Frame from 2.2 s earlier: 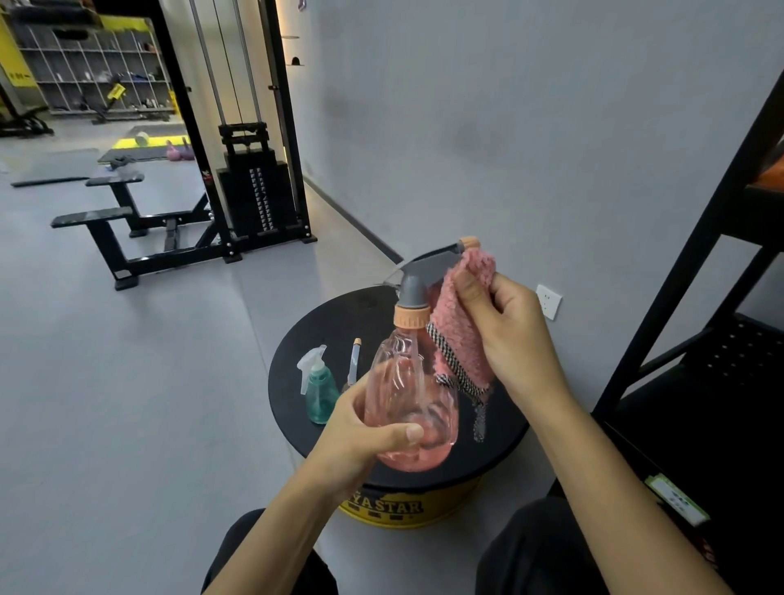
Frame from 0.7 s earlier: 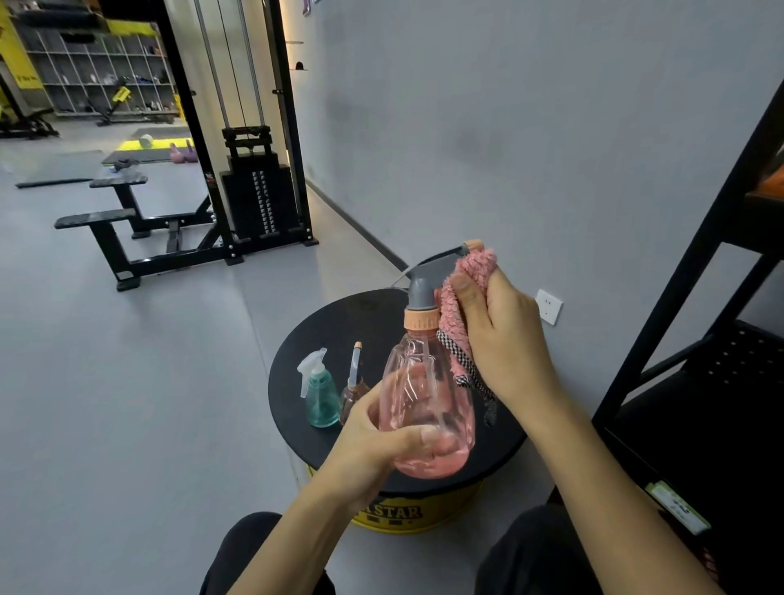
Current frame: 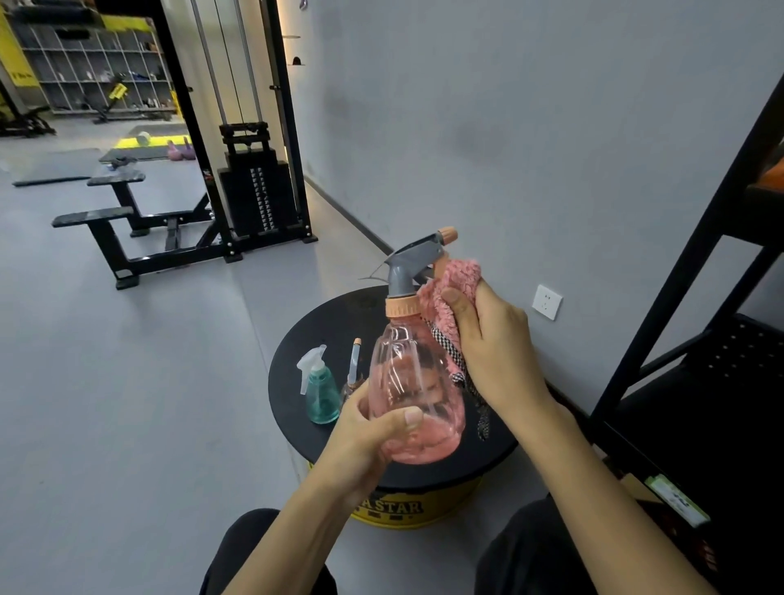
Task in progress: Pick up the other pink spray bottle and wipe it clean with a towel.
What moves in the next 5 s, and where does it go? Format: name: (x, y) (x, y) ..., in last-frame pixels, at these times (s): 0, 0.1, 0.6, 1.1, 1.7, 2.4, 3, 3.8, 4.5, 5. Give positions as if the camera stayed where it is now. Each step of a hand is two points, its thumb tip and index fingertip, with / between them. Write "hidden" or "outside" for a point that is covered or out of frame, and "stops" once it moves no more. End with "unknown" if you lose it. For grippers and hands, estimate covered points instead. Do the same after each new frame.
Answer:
pink spray bottle with grey head: (414, 378) (410, 372) (413, 373) (414, 383) (412, 378) (419, 386) (411, 373) (403, 351) (410, 352) (423, 355)
pink towel with checkered trim: (446, 309) (447, 314) (450, 317) (450, 321) (453, 341) (446, 339) (453, 354) (452, 377) (461, 371) (447, 425)
left hand: (438, 423)/(428, 374) (433, 417)/(426, 372) (437, 414)/(427, 372) (429, 435)/(425, 375) (426, 432)/(422, 369) (434, 435)/(430, 381) (434, 404)/(426, 375) (431, 393)/(414, 347) (436, 392)/(415, 343) (448, 390)/(423, 340)
right hand: (446, 286)/(448, 308) (448, 294)/(455, 318) (450, 293)/(461, 323) (454, 288)/(454, 319) (473, 309)/(434, 315) (445, 297)/(404, 299) (452, 322)/(409, 327) (458, 358)/(428, 339) (468, 350)/(425, 344) (441, 369)/(403, 363)

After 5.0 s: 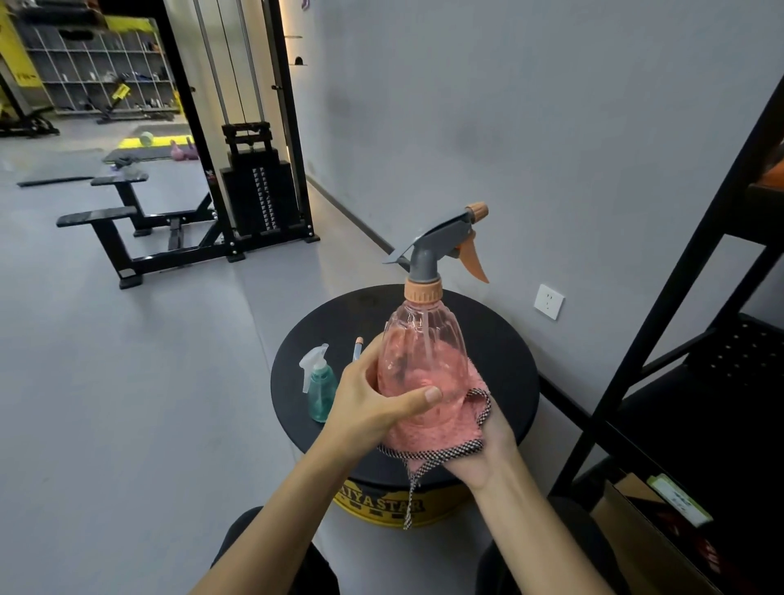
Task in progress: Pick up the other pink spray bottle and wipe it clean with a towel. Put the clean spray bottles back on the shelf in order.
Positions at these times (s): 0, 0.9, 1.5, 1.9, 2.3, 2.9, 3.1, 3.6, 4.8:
pink spray bottle with grey head: (424, 353) (405, 350) (423, 350) (424, 354) (418, 355) (421, 360) (422, 367) (436, 382) (448, 404)
pink towel with checkered trim: (448, 423) (453, 354) (472, 358) (478, 364) (463, 351) (467, 397) (473, 395) (492, 385) (505, 394)
left hand: (448, 388)/(424, 339) (436, 386)/(421, 346) (452, 387)/(423, 337) (450, 394)/(431, 343) (452, 389)/(429, 350) (452, 394)/(423, 349) (448, 395)/(420, 355) (457, 405)/(425, 372) (475, 416)/(438, 395)
right hand: (442, 367)/(404, 362) (467, 340)/(460, 306) (487, 343)/(465, 324) (487, 345)/(458, 331) (479, 336)/(478, 309) (488, 373)/(462, 360) (497, 371)/(473, 359) (517, 361)/(502, 356) (530, 376)/(509, 371)

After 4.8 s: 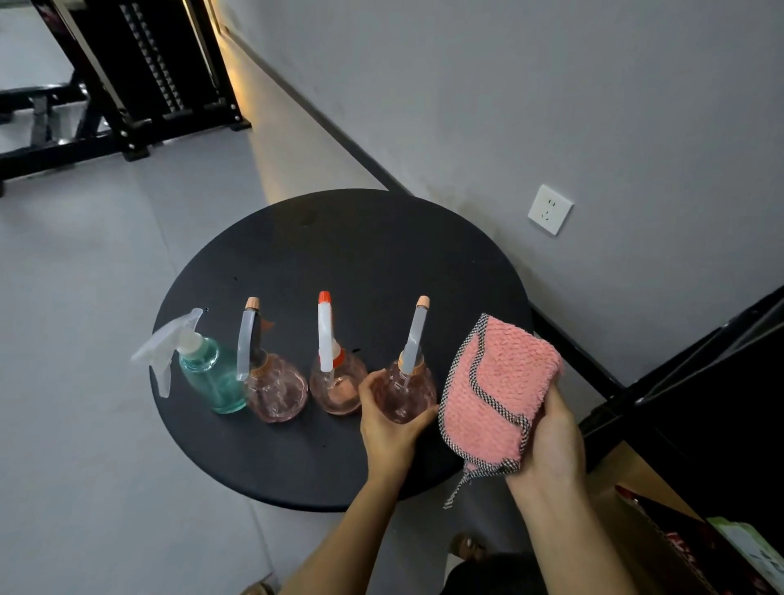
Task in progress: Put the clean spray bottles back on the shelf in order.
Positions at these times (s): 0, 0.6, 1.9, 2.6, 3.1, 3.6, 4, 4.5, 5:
pink towel with checkered trim: (496, 393) (499, 395) outside (318, 547) outside outside (311, 520) (278, 556) (452, 483)
left hand: (446, 410)/(391, 373) (396, 417)/(378, 387) unknown
right hand: (540, 363)/(505, 355) (547, 356)/(514, 340) unknown

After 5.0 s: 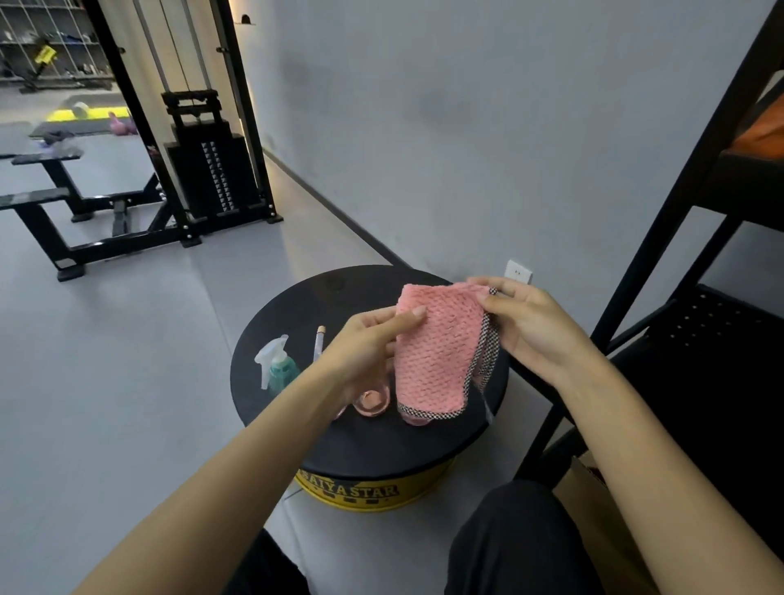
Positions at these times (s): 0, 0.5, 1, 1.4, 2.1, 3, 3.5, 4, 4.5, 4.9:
pink spray bottle with grey head: (416, 421) (416, 421) (416, 421) (416, 421) (416, 421) (417, 395) (417, 395) (479, 378) (680, 430) outside
pink towel with checkered trim: (441, 350) (497, 363) (484, 391) (469, 386) (467, 377) stops
pink spray bottle with white and red head: (372, 399) (372, 399) (372, 399) (372, 399) (372, 399) (374, 388) (377, 386) (421, 366) (586, 403) (711, 417)
left hand: (424, 313)/(434, 320) (486, 331)/(494, 343) (464, 386)/(458, 377) (461, 382)/(443, 370) (462, 374)/(470, 359) (379, 382)/(365, 357) (381, 376)/(378, 359) (432, 352)/(434, 328) (611, 386)/(611, 358) (738, 401)/(744, 382)
right hand: (475, 295)/(460, 286) (510, 352)/(517, 336) (493, 384)/(499, 373) (477, 386)/(485, 370) (481, 361)/(482, 344) (408, 388)/(428, 354) (409, 384)/(424, 353) (474, 365)/(491, 335) (686, 403)/(705, 372) outside

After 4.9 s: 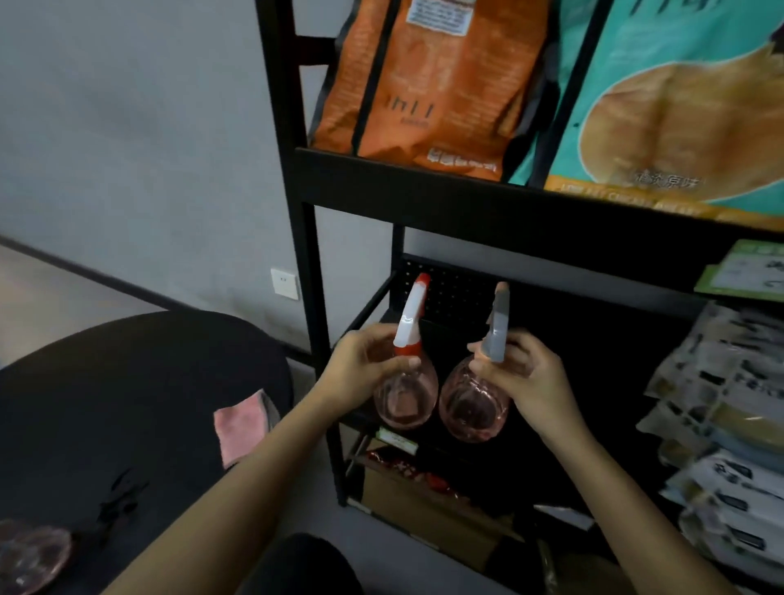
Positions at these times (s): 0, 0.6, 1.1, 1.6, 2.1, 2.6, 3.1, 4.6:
pink spray bottle with grey head: (477, 391) (472, 347) (473, 333) (472, 334) (474, 334) (473, 333) (472, 326) (472, 326)
pink spray bottle with white and red head: (407, 383) (423, 337) (430, 321) stops
left hand: (414, 363)/(415, 344) (429, 322)/(428, 307) (437, 308)/(437, 299) (438, 306)/(438, 294) (441, 307)/(438, 291) (429, 307)/(422, 298) (386, 337)/(394, 331) outside
right hand: (472, 368)/(483, 341) (469, 327)/(484, 309) (469, 310)/(486, 296) (467, 312)/(484, 298) (467, 312)/(484, 298) (473, 308)/(486, 294) (454, 340)/(451, 323) outside/(7, 486)

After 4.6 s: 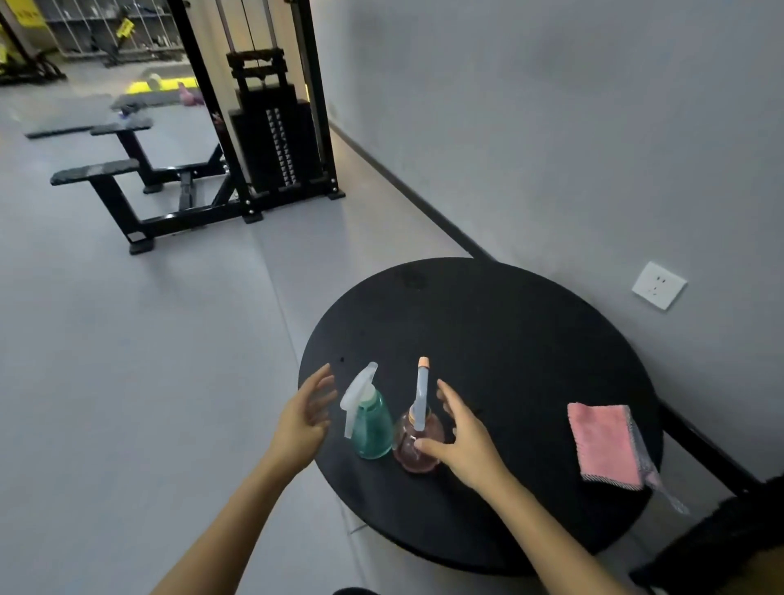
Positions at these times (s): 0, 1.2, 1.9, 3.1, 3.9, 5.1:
green spray bottle: (370, 421) (376, 443) (392, 466) outside outside outside
pink spray bottle with grey head: (418, 436) (429, 443) (457, 449) outside outside outside
left hand: (318, 426)/(330, 371) (381, 433)/(376, 398) (404, 457)/(393, 439) outside outside outside
right hand: (416, 447)/(437, 383) (416, 429)/(434, 376) (452, 440)/(471, 381) unknown

